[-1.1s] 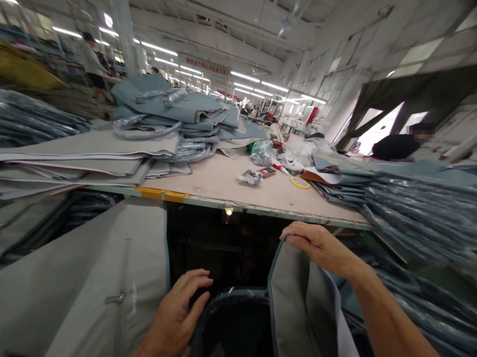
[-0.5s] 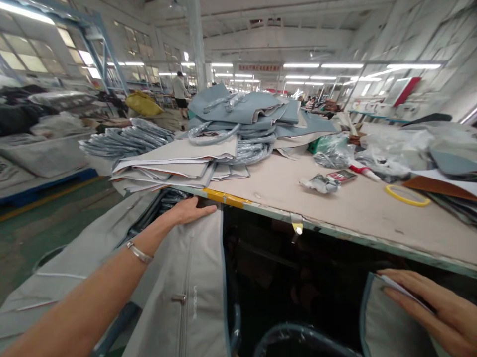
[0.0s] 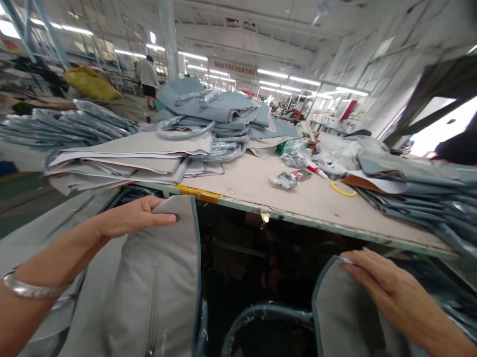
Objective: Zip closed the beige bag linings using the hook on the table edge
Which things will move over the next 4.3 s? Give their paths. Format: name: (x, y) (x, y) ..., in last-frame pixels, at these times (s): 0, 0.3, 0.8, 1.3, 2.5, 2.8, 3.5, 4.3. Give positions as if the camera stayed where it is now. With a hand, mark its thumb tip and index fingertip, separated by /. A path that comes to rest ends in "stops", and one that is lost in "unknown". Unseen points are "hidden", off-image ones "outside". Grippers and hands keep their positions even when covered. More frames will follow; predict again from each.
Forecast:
beige-lined blue bag panel: (350, 315) (346, 319) (300, 263) (292, 255) (288, 252) (288, 253) (284, 246) (281, 249)
beige-lined blue bag panel with zip pocket: (145, 288) (187, 298) (227, 257) (229, 252) (229, 250) (230, 250) (232, 243) (233, 245)
left hand: (179, 220)/(180, 224) (246, 227)/(233, 230) (265, 221)/(250, 229) (262, 223)/(243, 226) (264, 221)/(245, 224) (264, 221)/(248, 226) (265, 216)/(253, 223) (264, 215)/(257, 223)
right hand: (349, 267)/(338, 261) (324, 250)/(318, 257) (280, 222)/(288, 236) (273, 222)/(282, 233) (270, 218)/(278, 231) (269, 218)/(277, 231) (270, 215)/(274, 228) (273, 218)/(277, 230)

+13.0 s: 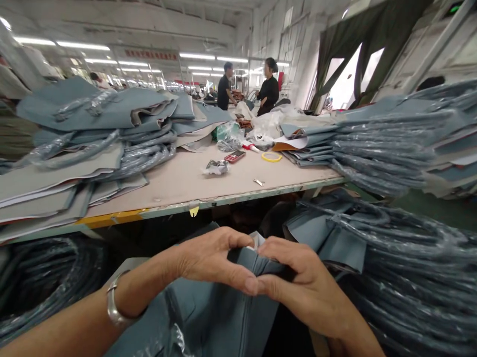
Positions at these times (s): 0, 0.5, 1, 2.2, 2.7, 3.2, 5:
beige-lined blue bag panel: (262, 322) (236, 316) (228, 312) outside hidden hidden (242, 326)
beige-lined blue bag panel with zip pocket: (198, 317) (167, 324) (160, 324) hidden hidden hidden outside
left hand: (262, 297)/(254, 274) (227, 275)/(217, 283) (219, 273)/(212, 281) (54, 204)/outside unknown
right hand: (251, 282)/(258, 285) (230, 274)/(229, 279) (222, 275)/(221, 273) unknown

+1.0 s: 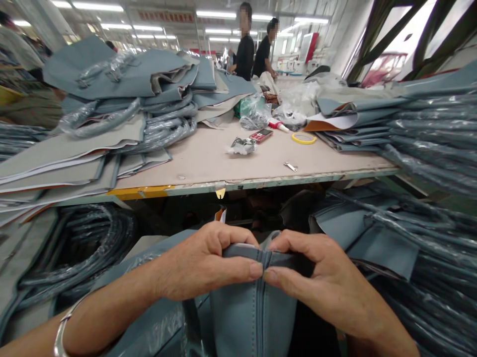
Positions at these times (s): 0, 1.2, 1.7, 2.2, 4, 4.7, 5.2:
beige-lined blue bag panel: (280, 319) hidden hidden hidden (292, 333) (250, 250) (261, 243)
beige-lined blue bag panel with zip pocket: (201, 319) hidden hidden hidden outside (154, 274) (144, 262)

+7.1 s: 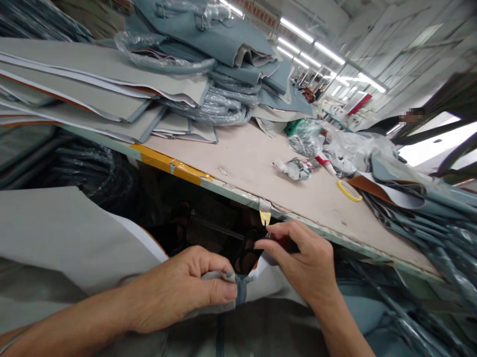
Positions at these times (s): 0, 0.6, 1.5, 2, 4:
beige-lined blue bag panel: (276, 322) (265, 318) outside outside hidden
beige-lined blue bag panel with zip pocket: (97, 268) (90, 262) (92, 300) (105, 309) hidden
metal zipper slider: (268, 234) (265, 222) stops
left hand: (241, 293)/(227, 305) (235, 289)/(222, 301) (261, 294)/(246, 305) (283, 289)/(253, 294) (288, 332)/(243, 329)
right hand: (259, 237)/(270, 235) (254, 228)/(265, 229) (264, 299)/(265, 300) (286, 305)/(277, 314) unknown

